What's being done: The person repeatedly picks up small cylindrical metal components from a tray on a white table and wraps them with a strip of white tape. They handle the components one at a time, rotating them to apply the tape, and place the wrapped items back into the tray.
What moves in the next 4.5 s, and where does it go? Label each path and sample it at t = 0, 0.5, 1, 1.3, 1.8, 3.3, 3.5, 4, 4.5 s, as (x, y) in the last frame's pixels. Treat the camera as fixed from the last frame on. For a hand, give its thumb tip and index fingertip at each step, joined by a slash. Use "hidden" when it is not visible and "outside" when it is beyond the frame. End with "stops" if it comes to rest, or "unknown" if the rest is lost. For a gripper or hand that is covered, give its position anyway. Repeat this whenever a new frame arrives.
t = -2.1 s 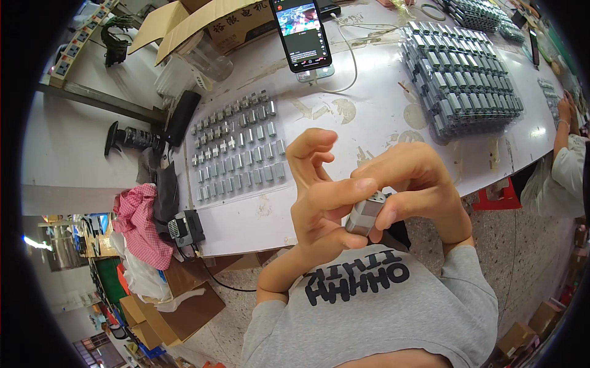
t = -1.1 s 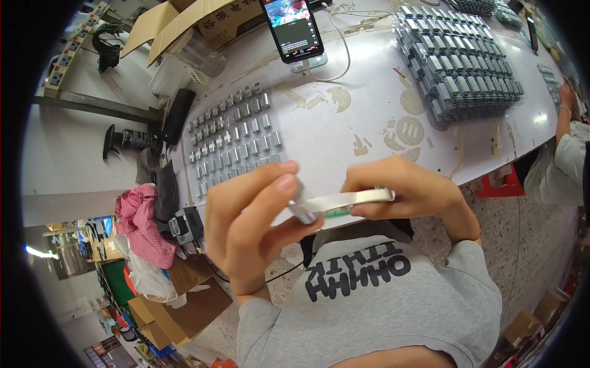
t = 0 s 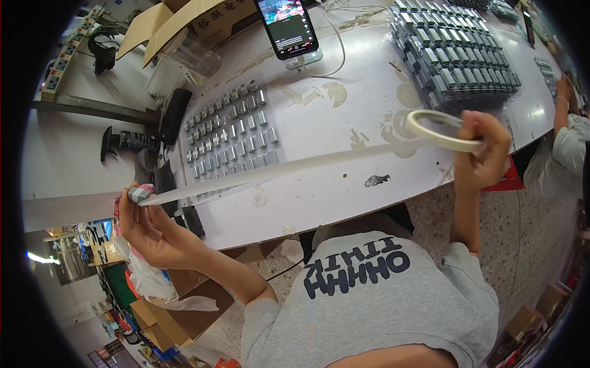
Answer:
small silver motor: (140, 194) (154, 164) (164, 149) (165, 146) (235, 171) (266, 200) (268, 203) (269, 214) (274, 224)
roll of white tape: (445, 131) (494, 121) (549, 134) (536, 128) (524, 118) (464, 151) stops
left hand: (143, 202)/(124, 196) (161, 170)/(147, 160) (167, 157)/(156, 144) (169, 158)/(158, 141) (233, 189)/(229, 153) (269, 212)/(260, 179) (267, 215)/(260, 181) (288, 226)/(263, 191) (300, 248)/(260, 190)
right hand: (467, 111)/(479, 108) (488, 131)/(496, 130) (543, 144)/(545, 137) (531, 137)/(532, 131) (516, 123)/(527, 109) (294, 199)/(295, 194) (291, 197)/(292, 194) (286, 205)/(293, 201) (284, 222)/(276, 214)

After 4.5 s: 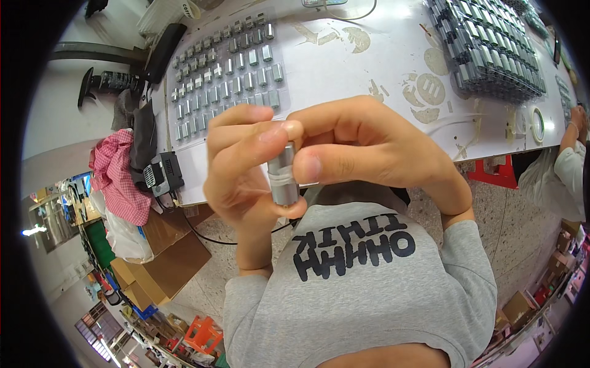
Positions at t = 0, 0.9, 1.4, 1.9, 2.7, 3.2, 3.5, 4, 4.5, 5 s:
small silver motor: (283, 175) (300, 135) (304, 130) (315, 136) (343, 124) (361, 109) (356, 123) (331, 136) (321, 146) (342, 99)
left hand: (314, 213)/(268, 124) (322, 159)/(282, 110) (330, 155)/(283, 101) (344, 177)/(280, 105) (333, 182)/(311, 73) (355, 144)/(325, 86) (360, 170)/(297, 100) (344, 192)/(254, 101) (316, 225)/(258, 103) (293, 134)/(295, 58)
right hand: (296, 174)/(282, 162) (328, 141)/(329, 141) (332, 144)/(336, 142) (334, 145)/(342, 145) (338, 136)/(326, 142) (343, 126)/(350, 133) (371, 132)/(375, 135) (360, 150)/(373, 139) (351, 150)/(359, 137) (349, 127)/(349, 111)

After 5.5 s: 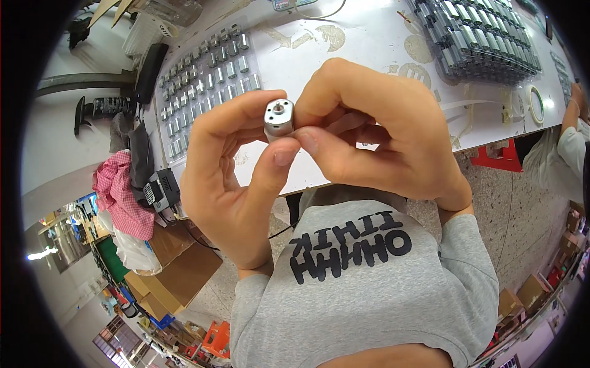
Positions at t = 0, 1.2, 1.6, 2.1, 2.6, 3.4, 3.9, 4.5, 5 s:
small silver motor: (279, 120) (174, 82) (197, 65) (190, 71) (188, 70) (184, 67) stops
small silver motor: (209, 80) (209, 80) (209, 80) (209, 80) (208, 81) (280, 107) (294, 126) (303, 149) (290, 158)
left hand: (293, 139)/(263, 98) (183, 84)/(183, 75) (201, 70)/(198, 62) (193, 79)/(192, 72) (217, 88)/(206, 78) (299, 123)/(277, 77) (317, 160)/(283, 99) (303, 161)/(286, 111) (333, 196)/(261, 127)
right hand: (310, 139)/(315, 131) (323, 81)/(320, 76) (324, 69)/(323, 65) (326, 60)/(322, 56) (322, 71)/(299, 55) (308, 122)/(318, 119) (306, 137)/(326, 131) (304, 141)/(326, 130) (315, 144)/(320, 136)

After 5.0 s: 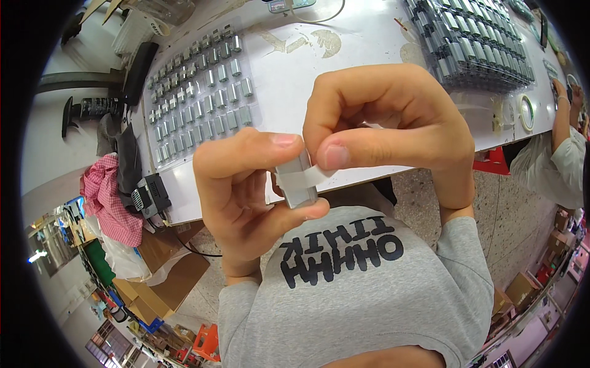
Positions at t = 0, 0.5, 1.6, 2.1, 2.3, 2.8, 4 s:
small silver motor: (296, 178) (280, 172) (287, 134) (292, 142) (290, 153) (282, 165) (287, 145)
left hand: (334, 211)/(266, 145) (309, 223)/(228, 123) (316, 156)/(268, 90) (324, 161)/(266, 108) (319, 176)/(252, 119) (279, 189)/(250, 98) (320, 189)/(242, 105)
right hand: (323, 165)/(326, 155) (305, 172)/(308, 150) (313, 127)/(319, 123) (323, 146)/(337, 138) (322, 143)/(334, 139) (303, 150)/(312, 151) (321, 144)/(337, 144)

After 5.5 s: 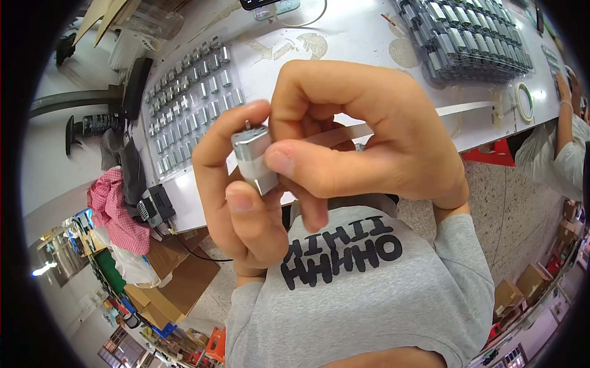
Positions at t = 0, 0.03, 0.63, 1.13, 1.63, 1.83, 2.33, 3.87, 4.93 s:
small silver motor: (255, 160) (258, 156) (266, 140) (300, 149) (266, 111) (229, 114) (195, 98) hidden hidden
small silver motor: (194, 74) (194, 74) (194, 74) (194, 74) (194, 74) (194, 74) hidden hidden (283, 44)
left hand: (219, 174)/(233, 96) (221, 171)/(229, 92) (256, 179)/(266, 112) (299, 165)/(297, 142) (246, 101)/(278, 125) (200, 108)/(248, 104) (189, 107)/(188, 96) (189, 76)/(188, 68) (292, 60)/(286, 41)
right hand: (285, 156)/(303, 151) (287, 156)/(305, 150) (292, 155)/(302, 154) (316, 156)/(322, 150) (317, 174)/(308, 175) (311, 83)/(312, 85) (312, 75)/(318, 76) (312, 76)/(308, 74) (315, 59)/(307, 60)

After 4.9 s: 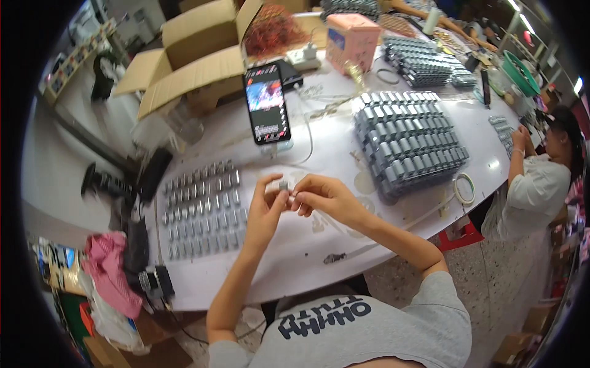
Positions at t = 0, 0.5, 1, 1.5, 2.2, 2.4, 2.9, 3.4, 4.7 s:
small silver motor: (284, 188) (275, 205) (268, 209) (294, 219) (302, 226) (300, 226) (306, 227) (298, 219) (297, 219)
left hand: (286, 194)/(282, 178) (286, 213)/(277, 190) (279, 218)/(264, 192) (305, 229)/(286, 198) (306, 240)/(295, 207) (311, 235)/(297, 204) (312, 237)/(299, 205) (298, 227)/(288, 203) (308, 228)/(297, 196)
right hand: (302, 196)/(297, 196) (294, 214)/(290, 213) (302, 212)/(296, 211) (308, 223)/(309, 223) (307, 224)/(313, 223) (306, 223)/(313, 223) (306, 224)/(312, 223) (303, 221)/(313, 213) (306, 214)/(303, 215)

